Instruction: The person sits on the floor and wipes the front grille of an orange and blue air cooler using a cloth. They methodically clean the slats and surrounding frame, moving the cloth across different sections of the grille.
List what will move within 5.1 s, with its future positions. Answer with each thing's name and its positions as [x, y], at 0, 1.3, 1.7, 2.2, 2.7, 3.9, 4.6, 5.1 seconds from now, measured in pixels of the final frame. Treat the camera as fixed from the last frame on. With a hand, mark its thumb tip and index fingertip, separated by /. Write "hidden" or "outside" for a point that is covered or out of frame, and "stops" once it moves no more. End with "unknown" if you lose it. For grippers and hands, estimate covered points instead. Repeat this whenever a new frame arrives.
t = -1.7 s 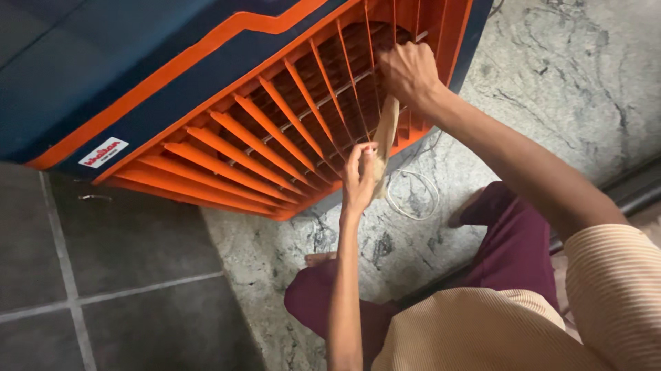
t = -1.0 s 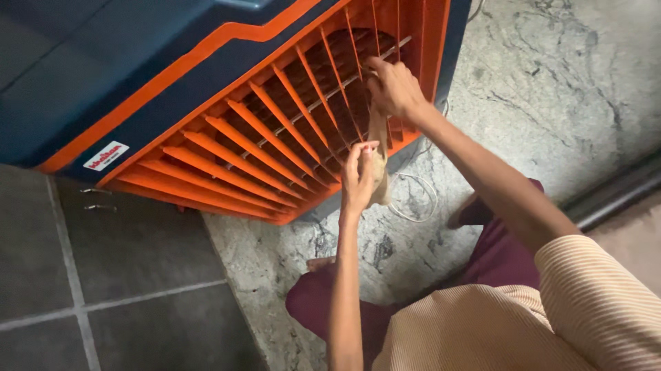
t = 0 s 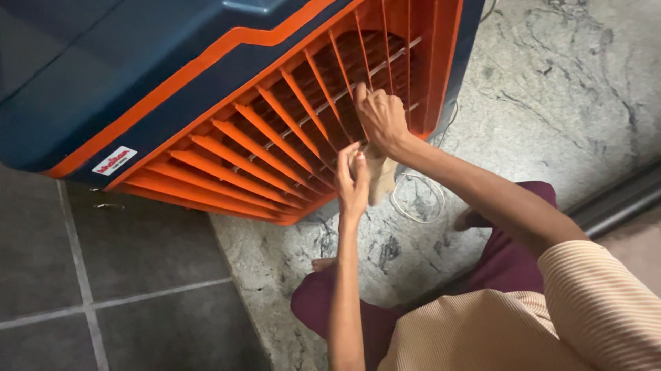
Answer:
beige cloth: [379, 169] [381, 172] [377, 169] [377, 175] [373, 171] [376, 164] [368, 181] [386, 175]
left hand: [359, 155]/[358, 144] [359, 160]/[358, 150] [357, 159]/[356, 149] [354, 155]/[354, 147] [354, 158]/[352, 149] [354, 163]/[348, 152] [348, 159]/[352, 155] [360, 167]/[363, 160]
right hand: [371, 102]/[370, 95] [381, 115]/[367, 84] [377, 114]/[367, 85] [371, 122]/[365, 80] [378, 120]/[366, 80] [376, 129]/[387, 101] [376, 171]/[370, 154] [376, 163]/[369, 147]

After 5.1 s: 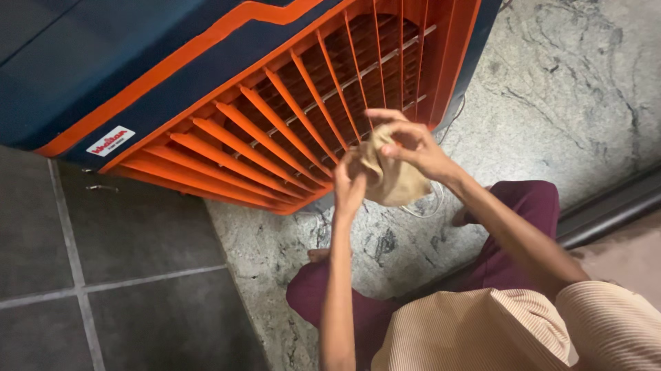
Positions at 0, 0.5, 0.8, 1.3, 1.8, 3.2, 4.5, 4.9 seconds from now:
beige cloth: [390, 170] [361, 159] [371, 170] [372, 162] [370, 156] [373, 158] [358, 166] [356, 182]
left hand: [364, 161]/[368, 154] [362, 156]/[337, 130] [359, 147]/[328, 116] [370, 153]/[338, 117] [371, 147]/[339, 115] [370, 155]/[341, 123] [352, 162]/[323, 134] [342, 168]/[314, 140]
right hand: [382, 157]/[375, 140] [360, 115]/[358, 92] [337, 116]/[340, 91] [363, 112]/[363, 92] [362, 108]/[356, 84] [366, 132]/[360, 87] [352, 125]/[352, 92] [343, 136]/[340, 103]

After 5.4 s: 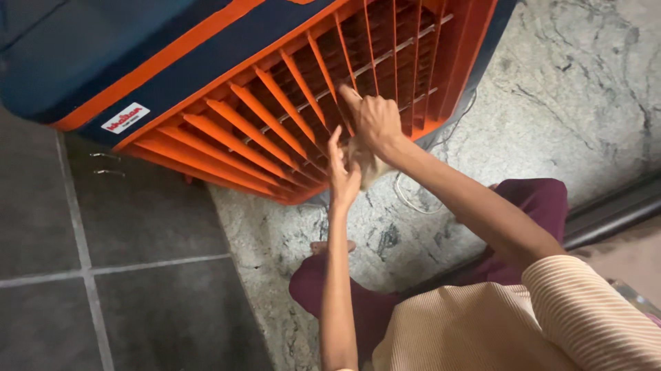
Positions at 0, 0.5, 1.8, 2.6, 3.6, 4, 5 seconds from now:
beige cloth: [369, 165] [356, 164] [384, 184] [395, 177] [383, 201] [381, 187] [364, 159]
left hand: [360, 154]/[337, 124] [351, 161]/[332, 135] [365, 171]/[356, 148] [373, 175]/[348, 142] [350, 174]/[354, 175] [356, 171]/[357, 164] [359, 161]/[348, 144]
right hand: [367, 119]/[353, 85] [355, 110]/[354, 90] [360, 158]/[350, 130] [396, 162]/[383, 154] [400, 206]/[392, 192] [382, 171]/[381, 171] [359, 105]/[356, 97]

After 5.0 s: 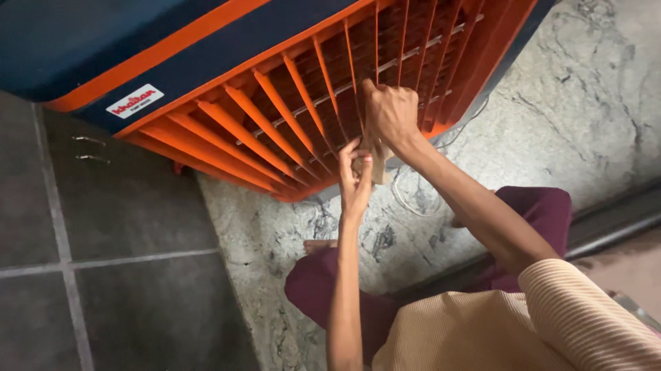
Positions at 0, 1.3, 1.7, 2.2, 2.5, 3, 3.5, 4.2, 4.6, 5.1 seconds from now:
beige cloth: [376, 155] [396, 150] [387, 174] [372, 160] [370, 168] [374, 175] [379, 169] [371, 174] [373, 170] [371, 163]
left hand: [370, 157]/[359, 139] [383, 148]/[370, 127] [375, 152]/[372, 139] [356, 143]/[343, 123] [360, 135]/[341, 113] [368, 148]/[362, 136] [364, 142]/[346, 118] [356, 158]/[342, 126] [360, 150]/[333, 122] [354, 150]/[326, 122]
right hand: [374, 99]/[372, 90] [396, 90]/[408, 83] [374, 141]/[373, 132] [371, 138]/[363, 135] [356, 129]/[354, 109] [353, 116]/[356, 100] [361, 112]/[370, 99] [345, 120]/[342, 81] [364, 105]/[355, 78] [362, 95]/[359, 71]

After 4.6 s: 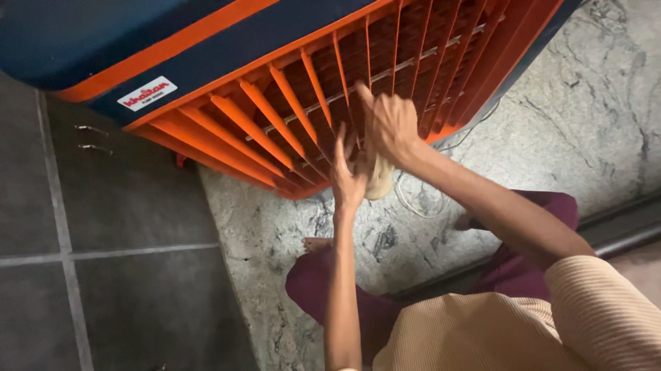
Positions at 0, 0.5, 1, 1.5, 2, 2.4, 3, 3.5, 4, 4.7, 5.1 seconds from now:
beige cloth: [379, 173] [377, 166] [365, 168] [378, 158] [368, 163] [378, 161] [373, 160] [366, 158] [367, 166] [367, 176] [354, 173]
left hand: [367, 152]/[341, 123] [361, 153]/[335, 123] [356, 159]/[330, 129] [352, 162]/[332, 133] [359, 155]/[329, 126] [363, 152]/[332, 124] [360, 153]/[326, 125] [361, 154]/[323, 127] [356, 157]/[317, 133] [355, 164]/[319, 134] [358, 163]/[321, 134]
right hand: [372, 108]/[365, 81] [371, 98]/[368, 75] [359, 125]/[362, 91] [366, 141]/[364, 102] [367, 116]/[359, 80] [376, 111]/[358, 74] [364, 122]/[356, 69] [367, 107]/[354, 70] [369, 134]/[358, 106] [352, 128]/[339, 91] [336, 131]/[333, 90]

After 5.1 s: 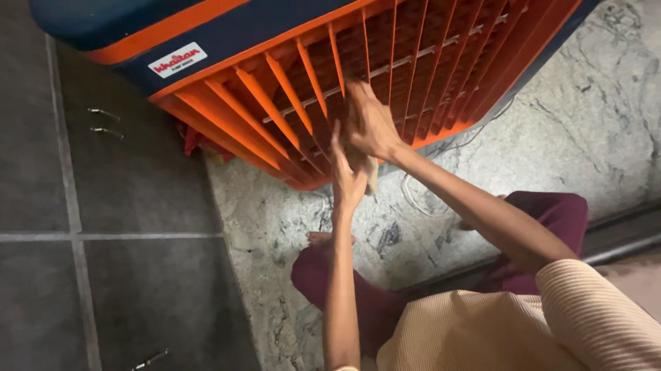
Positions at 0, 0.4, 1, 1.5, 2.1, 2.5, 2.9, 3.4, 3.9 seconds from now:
beige cloth: [367, 165] [363, 170] [361, 164] [362, 161] [368, 158] [365, 157] [368, 167] [368, 171] [377, 181]
left hand: [371, 155]/[335, 124] [364, 155]/[328, 124] [354, 152]/[320, 128] [356, 152]/[323, 124] [363, 151]/[329, 125] [359, 153]/[324, 127] [361, 158]/[323, 132] [365, 162]/[327, 134] [369, 169]/[330, 144]
right hand: [351, 122]/[350, 81] [350, 115]/[350, 76] [346, 107]/[354, 71] [350, 113]/[354, 76] [368, 92]/[362, 82] [367, 99]/[360, 77] [361, 105]/[358, 80] [361, 100]/[357, 81] [362, 116]/[366, 115]

